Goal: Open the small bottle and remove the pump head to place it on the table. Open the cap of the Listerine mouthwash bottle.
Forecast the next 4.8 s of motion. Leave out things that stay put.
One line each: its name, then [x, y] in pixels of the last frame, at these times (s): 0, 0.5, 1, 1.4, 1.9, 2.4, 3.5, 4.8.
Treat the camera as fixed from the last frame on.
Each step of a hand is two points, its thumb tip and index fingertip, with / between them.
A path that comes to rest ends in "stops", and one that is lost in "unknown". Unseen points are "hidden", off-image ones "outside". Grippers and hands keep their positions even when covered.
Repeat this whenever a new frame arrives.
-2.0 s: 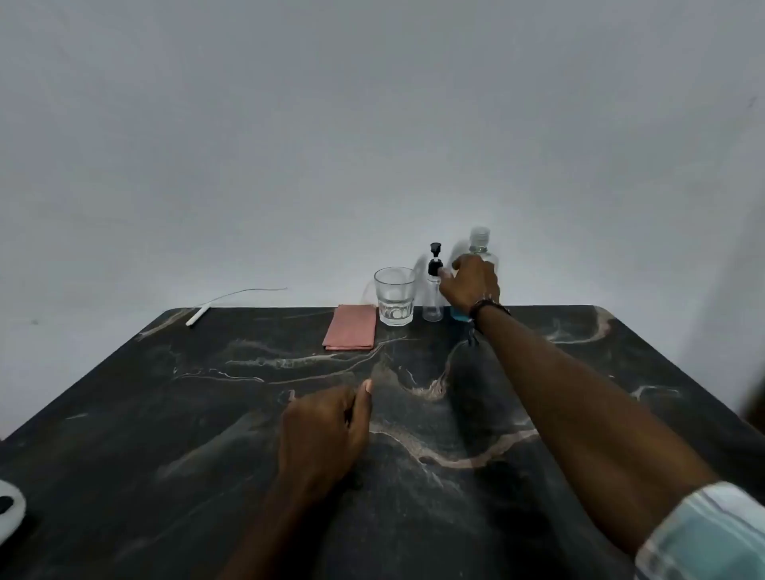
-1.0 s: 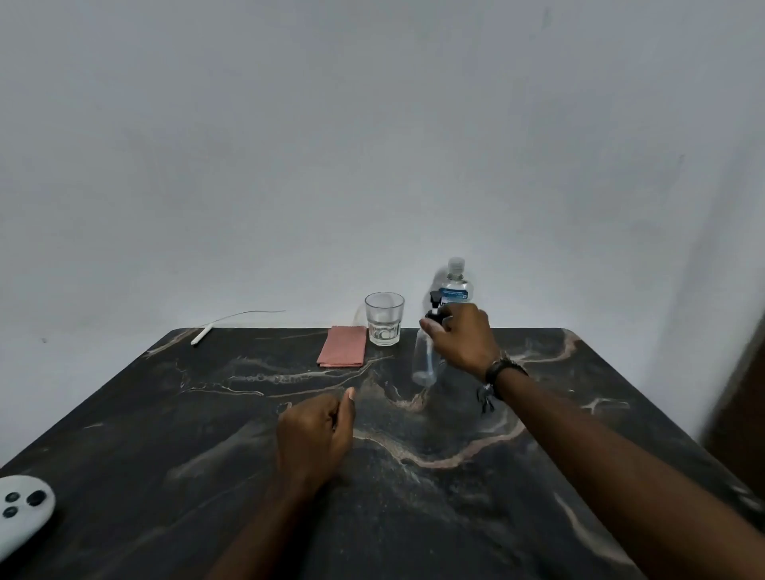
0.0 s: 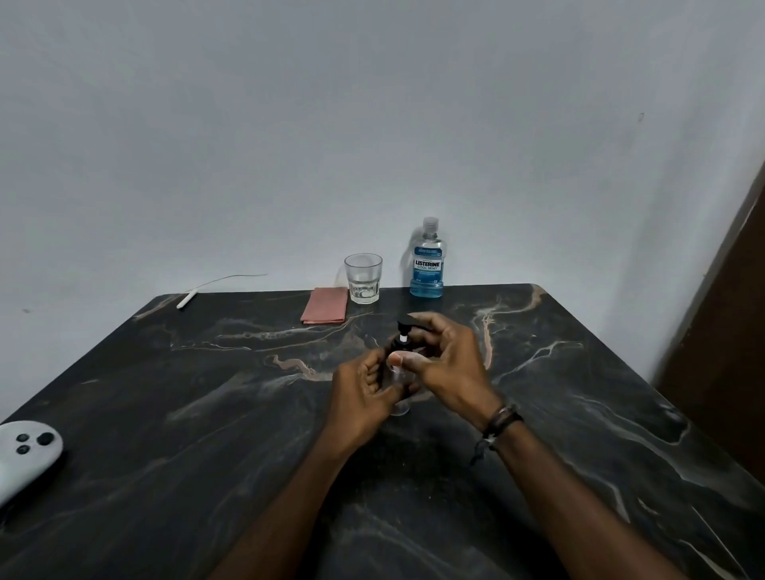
small clear plastic bottle: [400, 385] [399, 384] [399, 385] [401, 389] [400, 383] [385, 370] [383, 368] [374, 358]
black pump head with white tube: [403, 349] [399, 340] [397, 342] [404, 340] [418, 309] [459, 298] [418, 385] [417, 381]
left hand: [413, 384]/[407, 358] [416, 376]/[405, 350] [416, 378]/[404, 348] [422, 380]/[409, 351] [421, 384]/[406, 348] [402, 378]/[385, 338] [402, 380]/[384, 340] [412, 387]/[392, 347]
right hand: [390, 358]/[403, 318] [391, 352]/[409, 293] [399, 350]/[416, 286] [394, 353]/[415, 290] [406, 318]/[430, 276] [454, 283]/[458, 291] [404, 350]/[443, 357] [426, 265]/[437, 261]

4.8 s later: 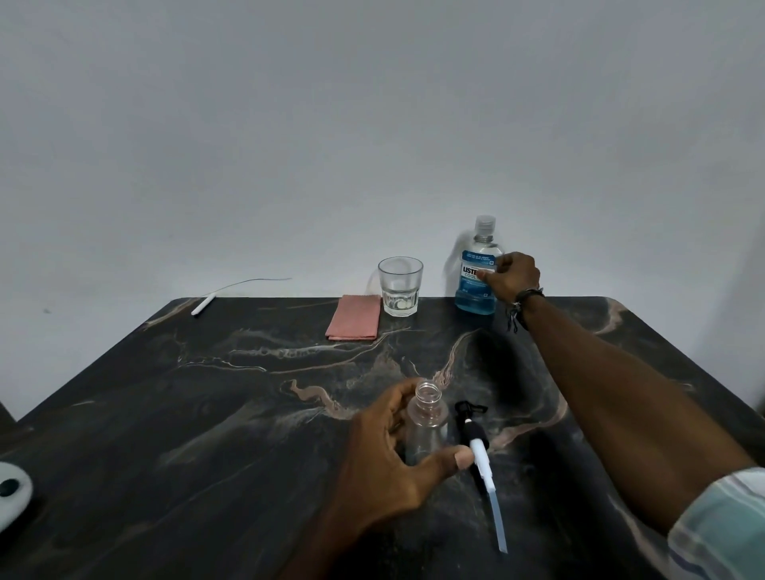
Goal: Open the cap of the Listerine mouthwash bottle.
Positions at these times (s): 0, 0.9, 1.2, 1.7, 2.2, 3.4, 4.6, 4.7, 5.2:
small clear plastic bottle: [427, 428] outside stops
Listerine mouthwash bottle: [478, 274] [585, 408] outside outside outside outside outside outside [678, 577]
translucent white bottle cap: [484, 226] [626, 286] [687, 398] outside [687, 458] [625, 427] [639, 568] stops
left hand: [474, 457]/[443, 392] [442, 405]/[413, 366] [612, 552]/[543, 435] [599, 548]/[571, 481] [584, 540]/[561, 479] [559, 532]/[528, 468] [567, 532]/[552, 476] [568, 536]/[555, 477] [481, 479]/[471, 456]
right hand: [477, 273]/[491, 268] [577, 391]/[577, 351] [611, 498]/[590, 430] [674, 429]/[634, 326] [615, 397]/[589, 353] [567, 401]/[585, 375] [577, 522]/[558, 466] [571, 525]/[550, 469] [613, 493]/[587, 436]

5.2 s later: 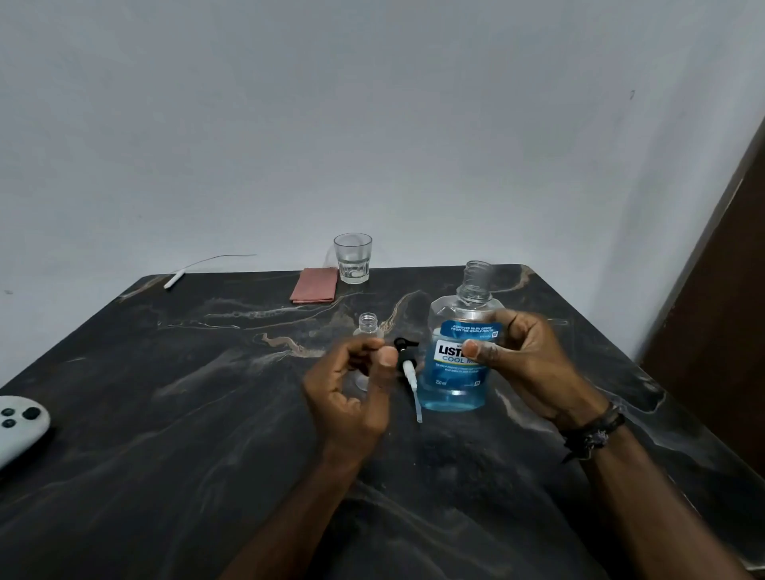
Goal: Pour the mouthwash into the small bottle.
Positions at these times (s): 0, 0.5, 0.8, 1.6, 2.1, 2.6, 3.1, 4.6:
small clear plastic bottle: [367, 349] [367, 349] [368, 353] [405, 367] [411, 371] [411, 370] [410, 371] [408, 376]
Listerine mouthwash bottle: [461, 350] [459, 352] [463, 352] [489, 347] [500, 345] [505, 335] [506, 328] [515, 328]
left hand: [389, 345]/[385, 337] [388, 359]/[340, 314] [388, 365]/[375, 333] [422, 373]/[416, 332] [426, 378]/[424, 338] stops
right hand: [467, 352]/[458, 326] [469, 347]/[452, 324] [471, 347]/[456, 324] [479, 353]/[464, 322] [488, 357]/[488, 336] [492, 347]/[492, 330] [492, 342]/[493, 323] [492, 344]/[510, 325]

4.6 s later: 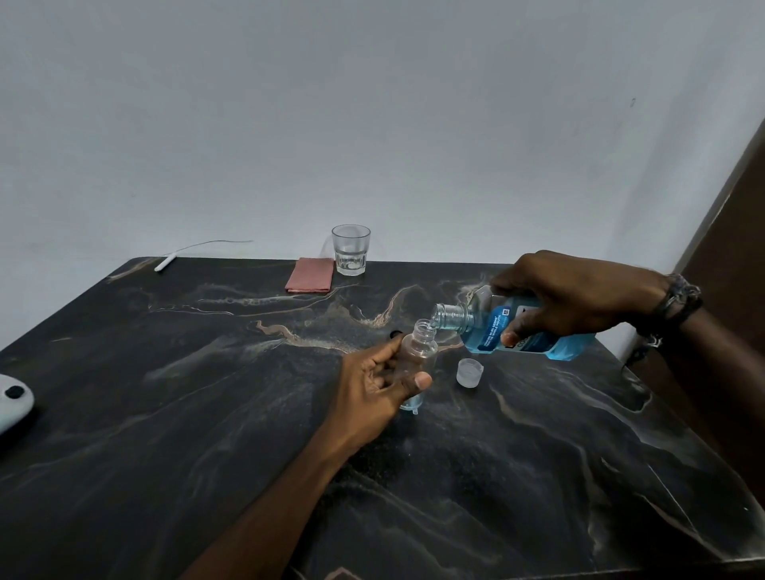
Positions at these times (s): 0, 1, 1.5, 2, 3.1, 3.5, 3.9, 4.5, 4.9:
right hand: [492, 339]/[512, 321] [495, 337]/[513, 317] [494, 338]/[505, 317] [493, 338]/[499, 318] [494, 338]/[493, 319] [494, 338]/[490, 316] stops

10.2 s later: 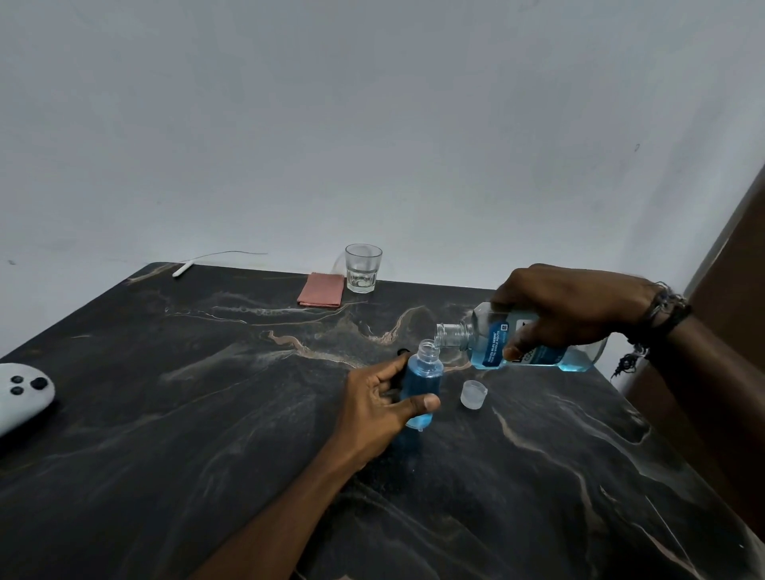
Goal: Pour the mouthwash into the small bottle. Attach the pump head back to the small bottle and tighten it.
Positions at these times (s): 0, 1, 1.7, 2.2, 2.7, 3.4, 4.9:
small clear plastic bottle: [422, 385] [410, 372] [401, 366] [399, 367] [392, 362] [380, 355] [399, 368]
black pump head with white tube: [403, 354] [403, 354] [403, 354] [403, 354] [403, 354] hidden [412, 283]
Listerine mouthwash bottle: [521, 336] [487, 327] [470, 338] stops
left hand: [440, 393]/[429, 347] [425, 386]/[414, 346] [412, 379]/[406, 344] [409, 380]/[403, 342] [402, 376]/[394, 338] [390, 367]/[382, 332] [410, 377]/[401, 338]
right hand: [497, 355]/[488, 335] [484, 327]/[474, 304] [475, 336]/[466, 315] [478, 351]/[474, 327] [512, 330]/[519, 323] [396, 351]/[403, 351] [418, 281]/[409, 258]

